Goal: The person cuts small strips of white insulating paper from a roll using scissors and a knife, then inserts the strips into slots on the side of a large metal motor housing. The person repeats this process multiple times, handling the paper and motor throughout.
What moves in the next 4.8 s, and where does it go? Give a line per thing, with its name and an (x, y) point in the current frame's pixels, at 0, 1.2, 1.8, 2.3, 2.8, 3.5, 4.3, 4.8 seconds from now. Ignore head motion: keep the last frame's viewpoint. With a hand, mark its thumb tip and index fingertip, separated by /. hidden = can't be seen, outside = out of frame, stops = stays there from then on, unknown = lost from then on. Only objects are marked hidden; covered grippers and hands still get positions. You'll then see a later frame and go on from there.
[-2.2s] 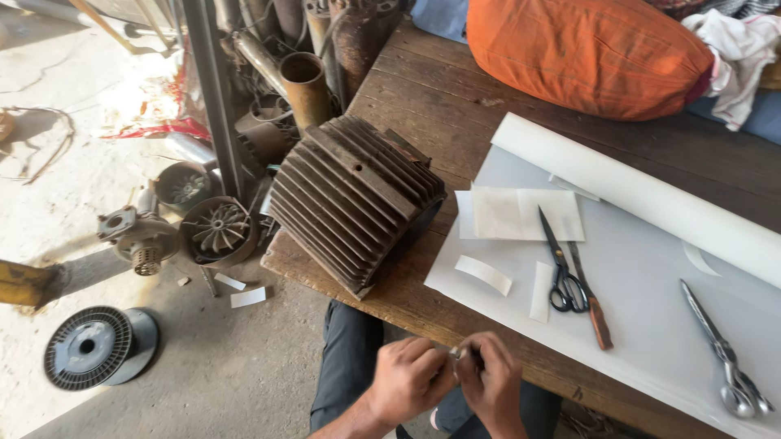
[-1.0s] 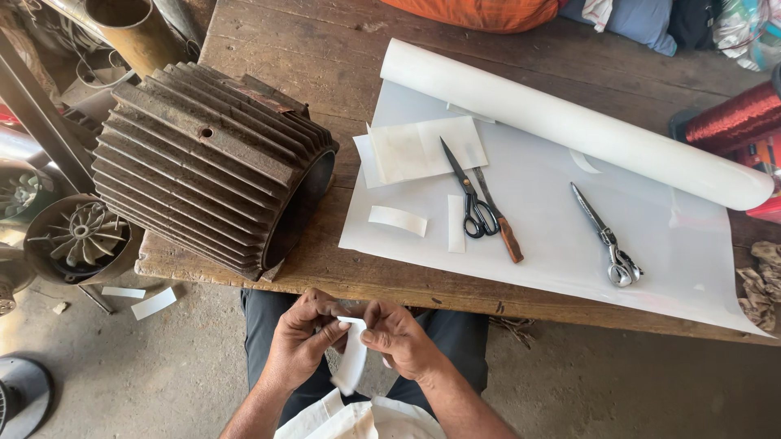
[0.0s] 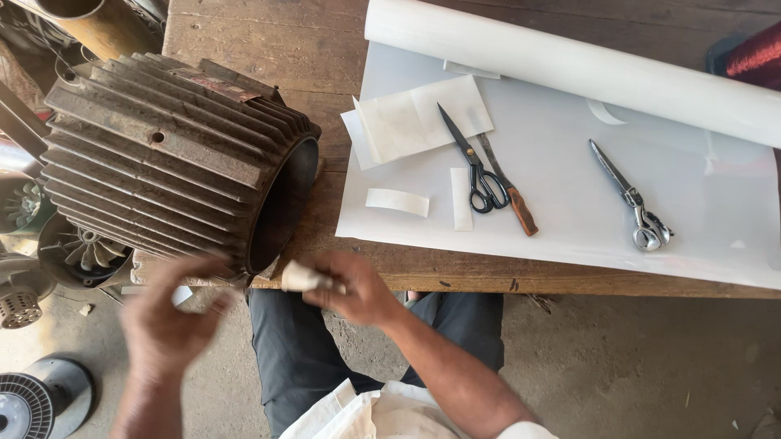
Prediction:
finned metal motor housing: (178, 167) (185, 148) (188, 149) (187, 145) (189, 148) (185, 156) stops
left hand: (237, 278)/(222, 258) (184, 172)/(154, 144) (184, 173)/(157, 146) (181, 170)/(155, 146) stops
right hand: (305, 297)/(300, 271) (268, 189)/(265, 187) (266, 183)/(265, 181) (258, 189)/(260, 175) (259, 187)/(260, 179) (258, 191)/(259, 172) (257, 185)/(268, 190) (260, 189)/(265, 187)

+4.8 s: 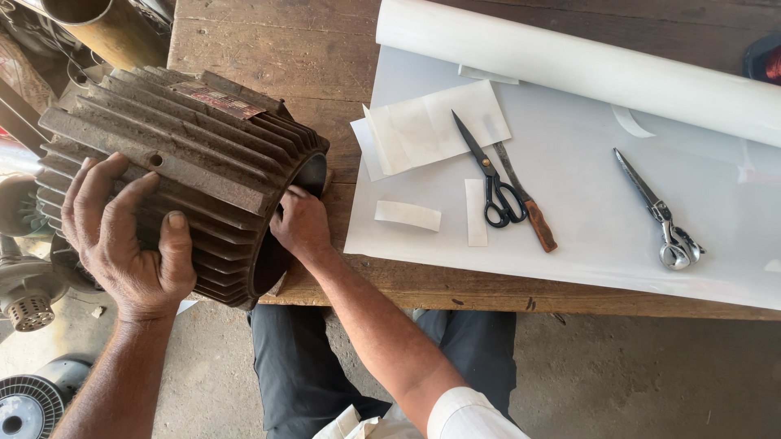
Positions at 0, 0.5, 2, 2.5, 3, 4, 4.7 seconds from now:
finned metal motor housing: (183, 184) (180, 183) (194, 190) (195, 190) (194, 184) (186, 184) (212, 176)
right hand: (268, 205)/(272, 202) (265, 198)/(275, 203) (269, 212)/(282, 209) (273, 213)/(275, 204) (290, 197)/(276, 200) (262, 215)/(283, 212) (313, 185)/(324, 163)

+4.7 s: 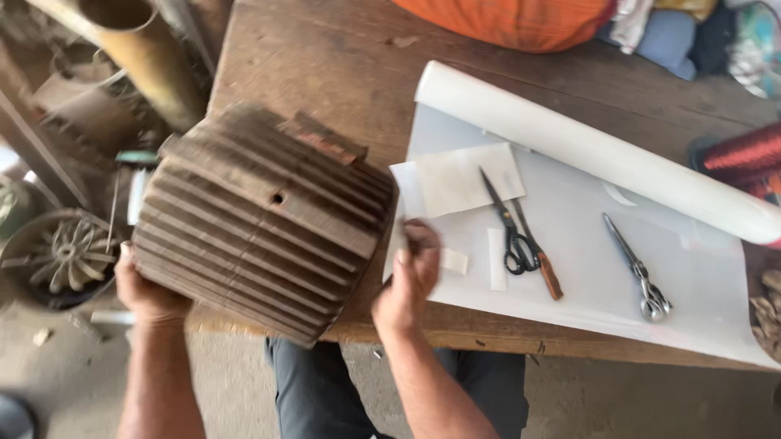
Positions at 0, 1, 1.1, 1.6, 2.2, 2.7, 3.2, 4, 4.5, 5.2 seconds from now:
finned metal motor housing: (265, 222) (273, 244) (281, 240) (317, 220) (316, 219) (312, 240) (246, 240) (261, 255) stops
white insulating paper strip: hidden (253, 246) (253, 246) (249, 242) (259, 237) (237, 264) hidden hidden hidden hidden
white insulating paper strip: (450, 260) (450, 260) (450, 260) (450, 260) (450, 260) (450, 260) (450, 260) (428, 277) (427, 375) (431, 413)
left hand: (114, 228)/(166, 194) (265, 327)/(277, 307) (265, 314)/(276, 299) (254, 258)/(248, 238) (258, 269)/(251, 242) (277, 296)/(244, 272) (108, 235)/(121, 237) (397, 353)/(388, 336) (403, 345)/(392, 319) (404, 368)/(403, 356)
right hand: (389, 243)/(394, 223) (379, 166)/(386, 126) (399, 154)/(398, 123) (393, 160)/(380, 156) (397, 184)/(381, 182) (404, 277)/(410, 239) (282, 347)/(289, 318) (419, 285)/(434, 262) (432, 376)/(410, 364) (426, 363)/(419, 356)

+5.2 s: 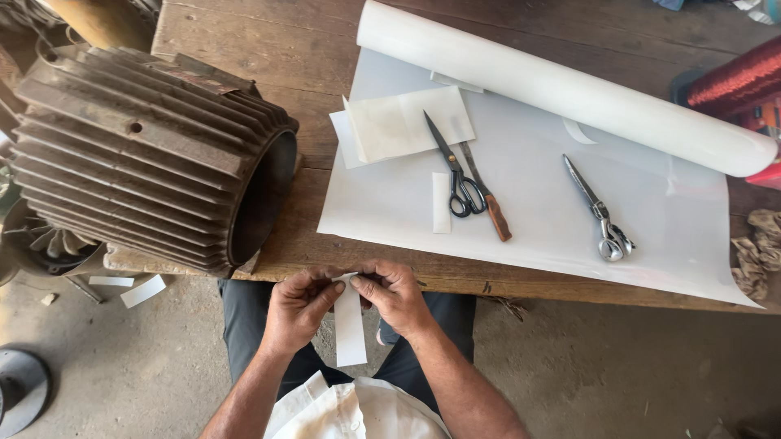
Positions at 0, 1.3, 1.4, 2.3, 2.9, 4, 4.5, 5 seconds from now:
white insulating paper strip: (349, 322) (364, 345) (364, 347) (364, 343) (352, 327) (365, 314) (357, 349) (363, 350)
left hand: (338, 289)/(339, 278) (355, 311)/(356, 299) (355, 312)/(356, 302) (355, 301)/(348, 302) (358, 338)/(351, 325) (352, 311)/(341, 272) (349, 310)/(353, 300) (353, 317)/(353, 298)
right hand: (355, 281)/(350, 275) (367, 305)/(366, 298) (366, 306)/(366, 300) (383, 292)/(383, 290) (360, 325)/(358, 318) (364, 286)/(364, 273) (364, 306)/(357, 296) (367, 309)/(365, 300)

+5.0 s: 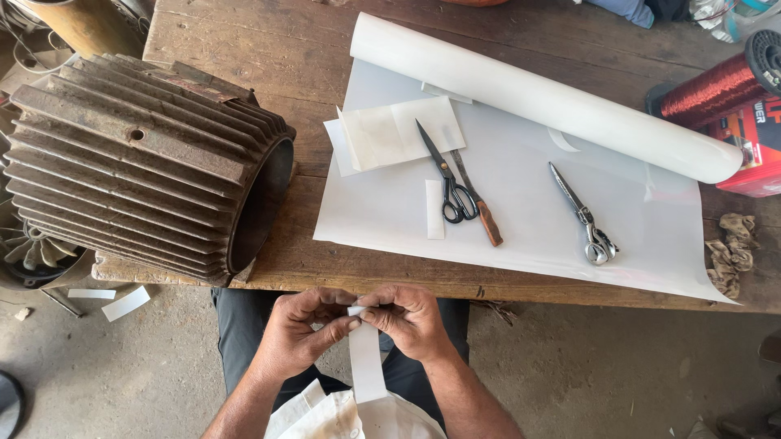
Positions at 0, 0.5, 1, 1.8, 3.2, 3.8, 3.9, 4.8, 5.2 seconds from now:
finned metal motor housing: (149, 168) (149, 168) (149, 168) (149, 168) (149, 168) (149, 168) (169, 167) (177, 143) (174, 144)
white insulating paper strip: (366, 355) (370, 362) (367, 366) (321, 375) (320, 308) (288, 236) (257, 212) hidden hidden
left hand: (353, 323)/(353, 305) (356, 324)/(355, 317) (359, 318)/(353, 319) (340, 339)/(335, 333) (297, 310)/(300, 300) (160, 199)/(122, 166) (183, 160)/(129, 108) (179, 144)/(147, 110) (176, 143)/(146, 113)
right hand: (367, 315)/(365, 307) (365, 318)/(365, 314) (363, 314)/(366, 311) (345, 339)/(344, 330) (323, 307)/(314, 289) (281, 248)/(287, 228) (254, 222)/(259, 211) (232, 202)/(231, 193) (228, 196)/(231, 196)

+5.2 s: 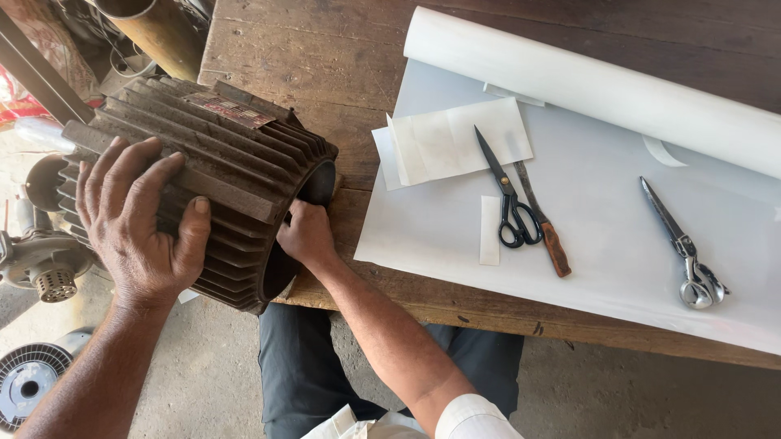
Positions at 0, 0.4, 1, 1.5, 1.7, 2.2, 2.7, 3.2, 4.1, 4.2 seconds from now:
finned metal motor housing: (201, 191) (204, 187) (203, 189) (200, 189) (204, 191) (203, 194) (202, 198) (199, 195) (213, 198) (216, 197)
left hand: (200, 195)/(175, 158) (207, 195)/(178, 157) (203, 194)/(177, 157) (201, 195)/(176, 155) (203, 194)/(177, 156) (203, 196)/(179, 162) (200, 203)/(175, 166) (199, 201)/(173, 165) (113, 124)/(143, 123) (117, 124)/(148, 122)
right hand: (271, 214)/(275, 213) (264, 217)/(270, 219) (260, 214)/(262, 211) (276, 233)/(275, 213) (257, 224)/(264, 203) (260, 229)/(262, 207) (270, 229)/(268, 211) (276, 214)/(282, 211) (276, 222)/(289, 214) (278, 222)/(287, 210)

